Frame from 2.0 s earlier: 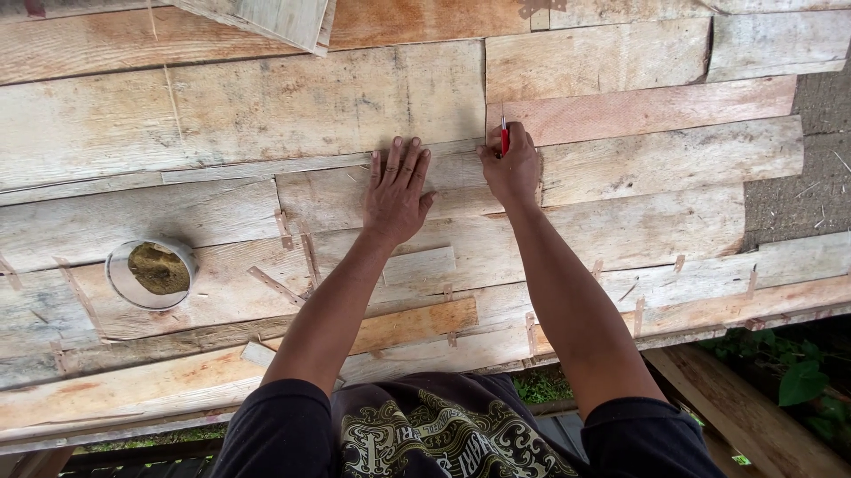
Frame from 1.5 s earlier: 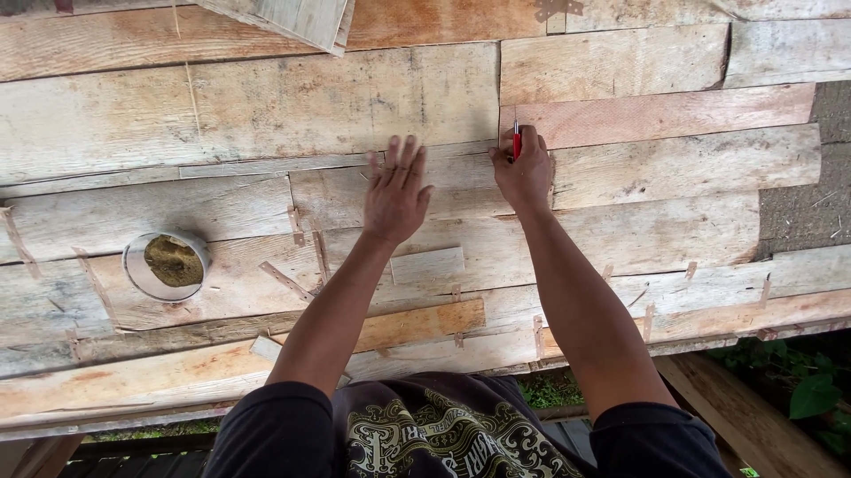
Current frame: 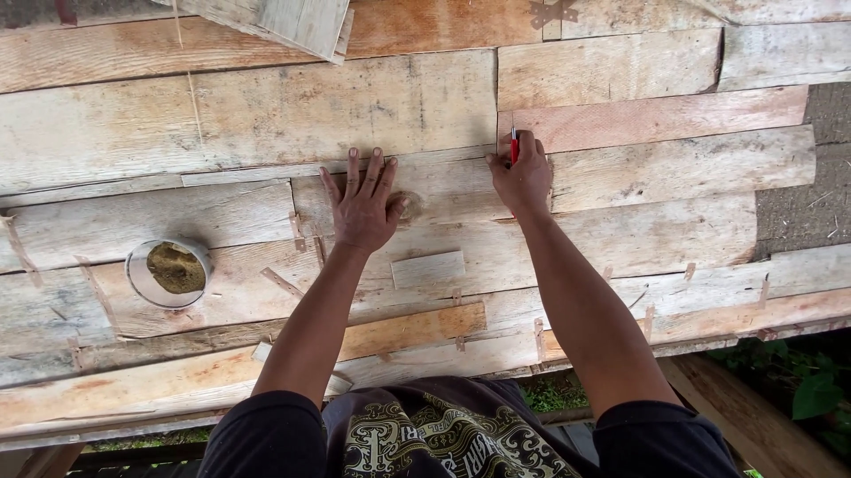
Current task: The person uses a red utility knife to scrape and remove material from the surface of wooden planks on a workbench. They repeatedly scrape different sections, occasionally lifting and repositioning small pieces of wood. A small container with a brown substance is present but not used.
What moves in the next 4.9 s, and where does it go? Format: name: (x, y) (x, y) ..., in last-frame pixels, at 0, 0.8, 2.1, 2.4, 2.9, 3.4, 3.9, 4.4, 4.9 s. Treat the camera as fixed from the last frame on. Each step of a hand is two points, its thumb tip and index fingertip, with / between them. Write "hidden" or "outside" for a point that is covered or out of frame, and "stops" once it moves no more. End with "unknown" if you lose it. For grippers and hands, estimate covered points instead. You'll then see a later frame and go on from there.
red utility knife: (513, 150) (398, 182) (394, 299) (328, 363) (320, 378) (318, 363) (208, 275) (76, 88) (128, 196)
small grey rectangular veneer offcut: (427, 268) (427, 268) (375, 293) (311, 371) (315, 376) (278, 360) (138, 233) outside outside
small narrow pale veneer offcut: (265, 355) (265, 355) (265, 355) (249, 419) (258, 427) (205, 405) (37, 212) outside outside
left hand: (407, 198)/(396, 160) (307, 205)/(256, 175) (318, 345)/(299, 328) (279, 377)/(259, 370) (309, 370)/(306, 361) (264, 349)/(267, 339) (94, 271)/(114, 249) (17, 201)/(51, 186) (65, 234)/(89, 221)
right hand: (492, 159)/(508, 140) (383, 191)/(387, 167) (382, 319)/(383, 284) (313, 401)/(326, 355) (314, 400)/(325, 382) (294, 384)/(307, 361) (166, 261)/(186, 246) (13, 41)/(44, 38) (77, 181)/(113, 162)

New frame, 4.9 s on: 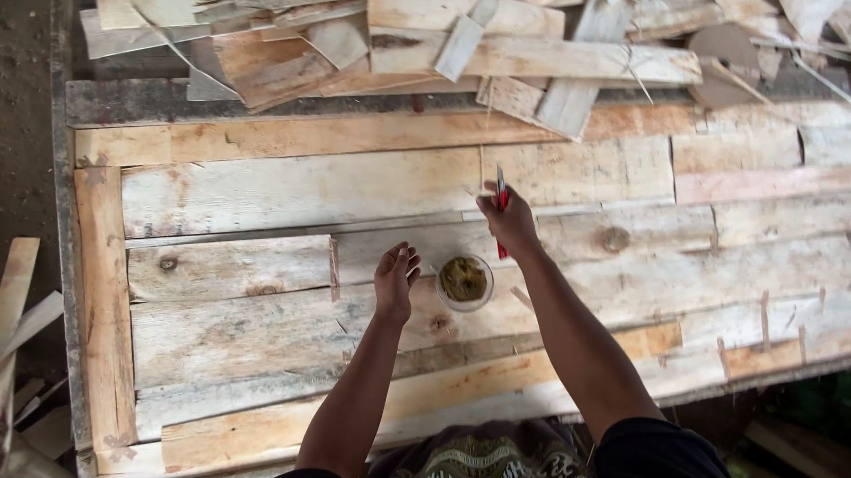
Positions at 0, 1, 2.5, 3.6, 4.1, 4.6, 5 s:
red utility knife: (501, 210) (632, 361) (644, 359) (604, 352) (606, 352) (601, 352) (535, 329)
thin brown tape strip: (524, 299) (524, 299) (525, 303) (538, 313) (542, 312) (530, 323) (484, 295)
left hand: (403, 250)/(405, 244) (559, 350)/(548, 340) (568, 330)/(563, 339) (570, 344)/(561, 345) (579, 347)/(568, 347) (540, 328)/(539, 323) (498, 303)/(488, 290)
right hand: (478, 197)/(484, 189) (609, 361)/(611, 348) (639, 365)/(634, 357) (596, 356)/(595, 351) (595, 357)/(596, 354) (580, 355)/(580, 347) (536, 316)/(532, 299)

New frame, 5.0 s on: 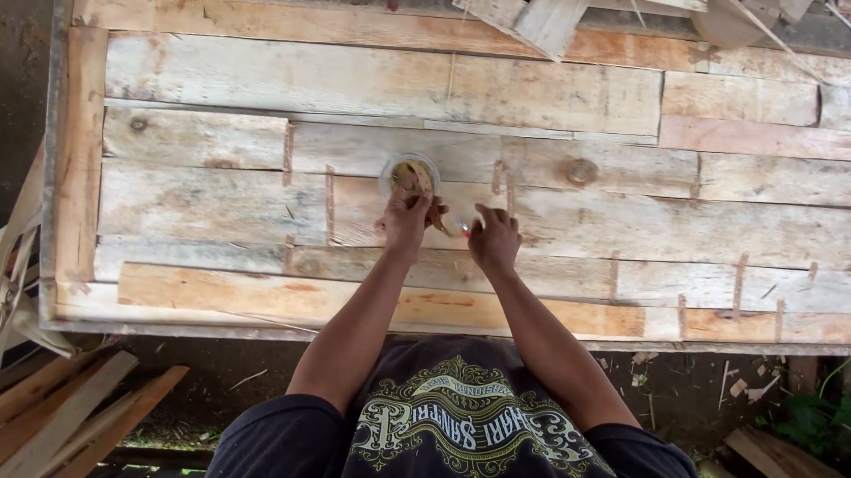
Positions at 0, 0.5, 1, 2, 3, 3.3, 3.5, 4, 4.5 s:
red utility knife: (468, 231) (488, 239) stops
thin brown tape strip: (428, 197) (417, 181) (421, 199) (481, 160) (427, 167) (424, 168) (421, 162) stops
small round container with brown contents: (410, 178) (410, 178) (410, 178) (418, 188) (408, 208) stops
left hand: (428, 192)/(422, 181) (416, 209)/(405, 191) (414, 189)/(378, 144) (423, 167)/(404, 163) (412, 140)/(424, 113) (412, 139)/(425, 117) (412, 138)/(427, 116) (422, 135)/(431, 120) (426, 131)/(427, 107)
right hand: (476, 223)/(477, 208) (420, 200)/(419, 201) (427, 209)/(426, 218) (487, 160)/(480, 170) (426, 157)/(422, 166) stops

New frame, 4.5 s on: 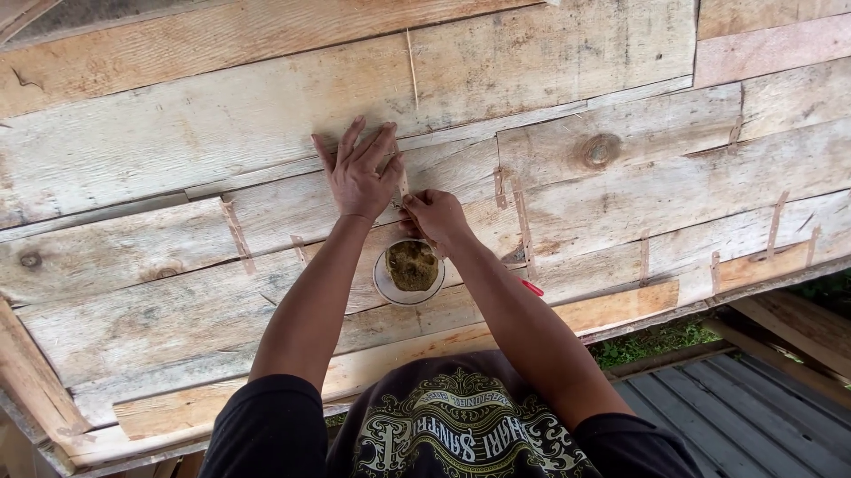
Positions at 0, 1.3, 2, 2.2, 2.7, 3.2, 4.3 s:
thin brown tape strip: (406, 194) (470, 230) (431, 290) (428, 295) (432, 290) (442, 293) (606, 129)
left hand: (401, 156)/(394, 127) (401, 161)/(391, 121) (415, 273)/(417, 277) (405, 273)/(410, 268) (426, 280)/(364, 241) (427, 268)/(372, 230) (578, 125)/(578, 90)
right hand: (405, 193)/(404, 202) (475, 243)/(469, 236) (441, 305)/(444, 268) (445, 308)/(448, 306) (444, 306)/(451, 316) (453, 310)/(454, 309) (610, 143)/(603, 154)

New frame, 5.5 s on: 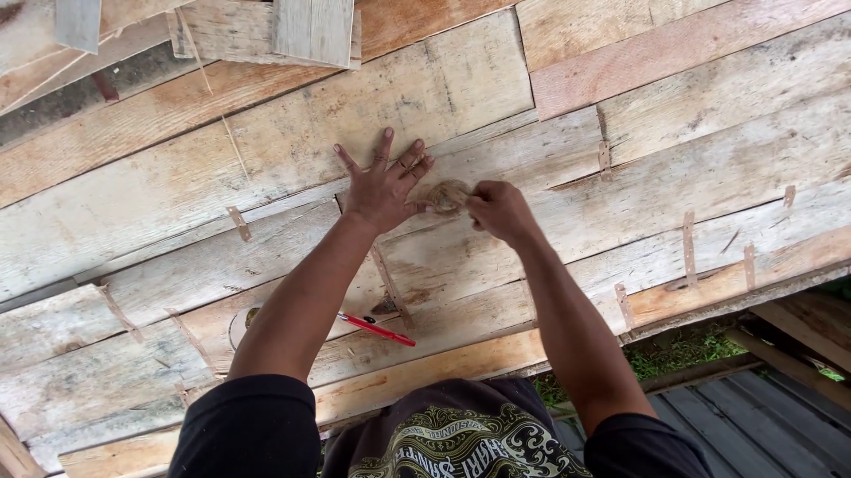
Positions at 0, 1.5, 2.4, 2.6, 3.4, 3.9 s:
thin brown tape strip: (459, 195) (460, 240) (263, 352) (267, 352) (281, 364) (295, 385)
left hand: (431, 207)/(429, 161) (426, 209)/(422, 182) (212, 342)/(220, 328) (211, 356)/(195, 345) (291, 392)/(280, 345) (294, 392)/(285, 341)
right hand: (466, 202)/(468, 212) (461, 239)/(456, 241) (285, 357)/(298, 357) (281, 366)/(293, 369) (289, 377)/(297, 378) (296, 409)/(301, 433)

